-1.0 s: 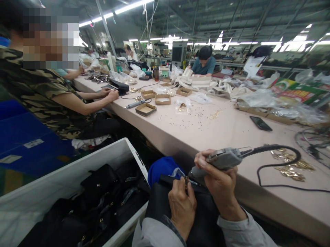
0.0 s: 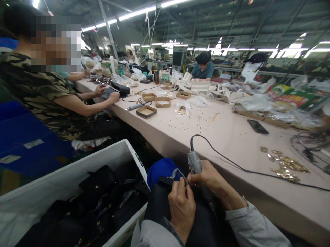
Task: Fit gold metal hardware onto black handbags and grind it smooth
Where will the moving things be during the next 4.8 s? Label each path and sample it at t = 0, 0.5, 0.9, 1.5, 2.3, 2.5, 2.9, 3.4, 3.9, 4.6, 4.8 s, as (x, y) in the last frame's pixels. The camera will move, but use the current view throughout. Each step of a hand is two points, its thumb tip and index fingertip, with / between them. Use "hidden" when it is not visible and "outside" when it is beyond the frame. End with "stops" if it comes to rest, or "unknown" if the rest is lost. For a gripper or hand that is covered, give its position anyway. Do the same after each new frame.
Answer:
black handbag: (181, 213) (182, 214) (182, 215) (182, 213) (183, 215) (184, 214) (185, 211) (186, 205) (186, 203) (185, 205) (186, 206)
gold metal clasp plate: (186, 182) (185, 182) (185, 182) (185, 183) (185, 183) (186, 181) (186, 179) (186, 175) stops
left hand: (186, 186)/(187, 179) (185, 186)/(187, 180) (184, 187)/(190, 183) (184, 184)/(187, 184) (183, 183)/(184, 184) (182, 182)/(184, 184) (183, 180)/(186, 186) (183, 177)/(187, 187) (182, 178)/(186, 185) (182, 181)/(186, 186) (181, 182)/(185, 186)
right hand: (189, 180)/(191, 173) (188, 179)/(189, 173) (188, 179)/(190, 175) (188, 180)/(190, 175) (190, 185)/(192, 181) (190, 185)/(192, 180) (190, 182)/(191, 178) (191, 179)/(192, 174) stops

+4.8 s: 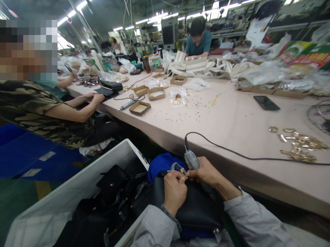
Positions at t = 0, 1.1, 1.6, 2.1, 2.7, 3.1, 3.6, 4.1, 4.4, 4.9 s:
left hand: (182, 179)/(185, 183) (183, 177)/(185, 180) (183, 177)/(184, 178) (184, 179)/(185, 179) (183, 176)/(183, 177) (183, 175)/(182, 174) (186, 172)/(183, 172) (184, 173)/(184, 172) (184, 174)/(183, 173) (184, 177)/(184, 175)

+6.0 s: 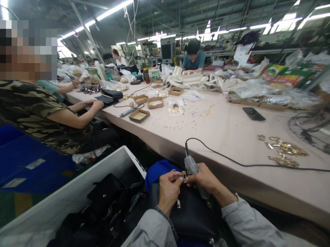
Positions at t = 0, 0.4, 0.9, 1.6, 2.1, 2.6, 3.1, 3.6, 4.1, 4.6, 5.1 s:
grey corded rotary tool: (195, 174) (194, 174) (185, 184) (186, 183) stops
black handbag: (184, 211) (184, 213) (180, 227) (177, 227) stops
gold metal clasp plate: (184, 176) (184, 178) (174, 193) (174, 191) (175, 190) (175, 188) stops
left hand: (183, 177)/(183, 175) (185, 177)/(183, 179) (174, 194)/(174, 195) (174, 193)/(179, 189) (175, 196)/(176, 187) stops
right hand: (186, 180)/(188, 176) (185, 182)/(188, 177) (176, 194)/(178, 192) (175, 186)/(179, 186) (177, 185)/(180, 184) (178, 186)/(180, 184) (177, 185)/(180, 184) (177, 185)/(180, 184) (176, 184)/(180, 181) (177, 185)/(181, 183) (177, 185)/(181, 184)

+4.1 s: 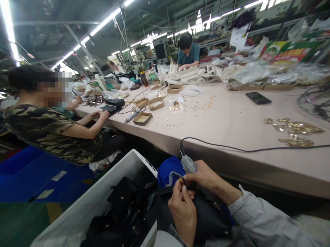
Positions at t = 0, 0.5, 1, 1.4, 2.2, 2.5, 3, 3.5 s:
gold metal clasp plate: (183, 180) (183, 180) (182, 180) (182, 180) (185, 185) stops
left hand: (184, 186)/(181, 180) (184, 188)/(181, 179) (185, 187)/(183, 179) (185, 188)/(184, 179) (183, 185)/(187, 180) (185, 189)/(189, 180) stops

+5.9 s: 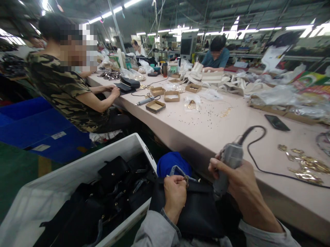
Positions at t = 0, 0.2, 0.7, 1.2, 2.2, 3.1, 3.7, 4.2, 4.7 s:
grey corded rotary tool: (227, 167) (228, 164) (217, 161) (216, 161) (201, 166) (211, 162) (220, 162) (224, 163) (221, 172)
gold metal clasp plate: hidden (188, 179) (187, 177) (187, 177) (186, 179) (187, 180) (187, 179) (183, 180) (182, 165)
right hand: (209, 160)/(214, 160) (207, 154)/(216, 156) (200, 153)/(207, 155) (199, 153)/(205, 155) (183, 165)/(191, 161) (193, 157)/(202, 155) (202, 153)/(212, 155) (209, 153)/(218, 153) (208, 162)/(210, 156)

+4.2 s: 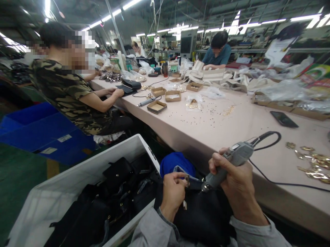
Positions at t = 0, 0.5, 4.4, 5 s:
grey corded rotary tool: (229, 163) (225, 173) hidden (225, 147)
black handbag: (193, 213) (191, 207) (200, 186) (201, 197)
gold metal clasp plate: (187, 180) (185, 165) (196, 160) (195, 164)
left hand: (187, 181)/(188, 177) (185, 167)/(185, 167) (198, 159)/(194, 163) (198, 164)/(194, 165)
right hand: (213, 154)/(222, 153) (212, 162)/(214, 156) unknown

